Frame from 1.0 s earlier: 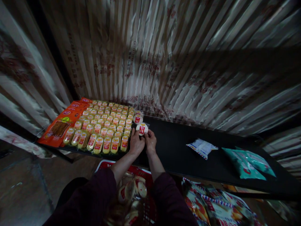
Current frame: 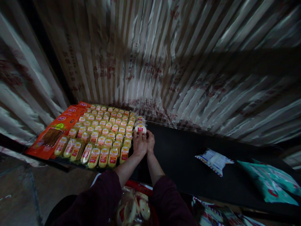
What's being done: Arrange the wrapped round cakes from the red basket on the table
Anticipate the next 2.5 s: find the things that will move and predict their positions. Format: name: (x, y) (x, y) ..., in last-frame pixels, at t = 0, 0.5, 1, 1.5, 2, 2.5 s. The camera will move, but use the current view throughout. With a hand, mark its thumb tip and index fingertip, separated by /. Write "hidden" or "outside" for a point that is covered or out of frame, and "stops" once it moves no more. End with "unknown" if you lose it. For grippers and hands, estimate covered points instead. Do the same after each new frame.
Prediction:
left hand: (143, 135)/(142, 131) (144, 137)/(144, 132) (144, 137)/(145, 132) (143, 137)/(142, 133) (143, 141)/(143, 137) (140, 165)/(144, 158)
right hand: (145, 134)/(146, 131) (144, 134)/(144, 130) (144, 133)/(145, 129) (144, 137)/(146, 131) (145, 141)/(146, 135) (143, 163)/(140, 154)

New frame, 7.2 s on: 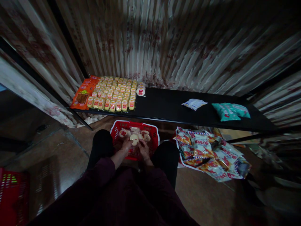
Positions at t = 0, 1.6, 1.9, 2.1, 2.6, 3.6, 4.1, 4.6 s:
wrapped round cake with red label: (134, 140) (139, 136) (140, 132) (141, 129) (144, 119) (146, 101) (144, 95) (143, 93)
left hand: (134, 141)/(134, 138) (136, 140)/(137, 135) (136, 136)/(136, 132) (136, 133)/(136, 130) (139, 122)/(138, 120) (143, 108)/(142, 102) (145, 101)/(143, 97) (146, 98)/(143, 95)
right hand: (138, 142)/(139, 140) (143, 138)/(142, 135) (144, 136)/(144, 132) (145, 132)/(146, 128) (148, 122)/(151, 119) (149, 105)/(151, 102) (147, 100)/(149, 97) (146, 99)/(147, 95)

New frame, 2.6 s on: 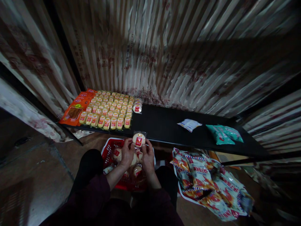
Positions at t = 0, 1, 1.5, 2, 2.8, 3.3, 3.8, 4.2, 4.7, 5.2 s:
wrapped round cake with red label: (139, 140) (142, 120) (140, 113) (139, 111) stops
left hand: (133, 144)/(133, 141) (138, 127)/(138, 120) (141, 120)/(139, 115) (142, 116)/(139, 112) (140, 117)/(140, 114) (141, 116)/(141, 114) (141, 116)/(141, 113) (141, 116)/(141, 113) (141, 116)/(141, 113) (142, 119)/(143, 117)
right hand: (143, 145)/(146, 139) (145, 124)/(147, 120) (143, 118)/(145, 114) (142, 116)/(143, 112) (141, 116)/(142, 112) (142, 116)/(143, 111) (143, 115)/(143, 111) (142, 115)/(143, 110) (143, 116)/(144, 111) (144, 120)/(143, 116)

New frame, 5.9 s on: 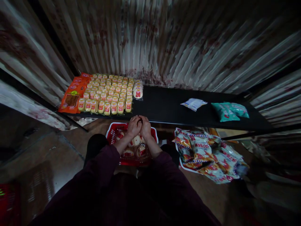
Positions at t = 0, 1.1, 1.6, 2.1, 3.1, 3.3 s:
wrapped round cake with red label: hidden hidden (129, 150) (131, 147) (133, 144) (134, 143)
left hand: (139, 122)/(142, 120) (129, 152)/(131, 153) (128, 145)/(129, 145) stops
right hand: (141, 122)/(138, 116) (134, 152)/(132, 150) (133, 149)/(134, 145) (135, 147)/(135, 145) (137, 145)/(138, 142) (136, 146)/(137, 141)

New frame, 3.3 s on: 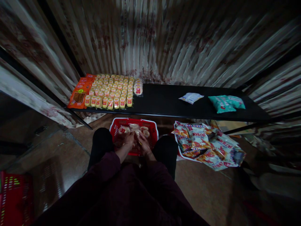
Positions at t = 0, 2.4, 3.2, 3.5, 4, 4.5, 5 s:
wrapped round cake with red label: (136, 134) (140, 129) (144, 104) (144, 98) (141, 92) (140, 91) (139, 90)
right hand: (138, 137)/(138, 133) (144, 132)/(143, 128) (147, 108)/(148, 106) (147, 102)/(148, 100) (144, 97)/(145, 95) stops

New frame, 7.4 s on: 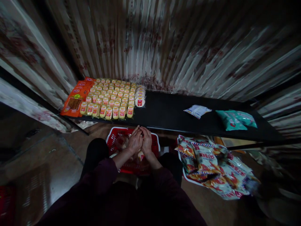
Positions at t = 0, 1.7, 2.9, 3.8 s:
wrapped round cake with red label: hidden (127, 153) (134, 147) (136, 147)
left hand: (141, 136)/(145, 132) (125, 151)/(126, 149) (129, 148)/(129, 144) unknown
right hand: (142, 135)/(139, 128) (136, 152)/(135, 152) (137, 153)/(137, 148) (140, 151)/(140, 148)

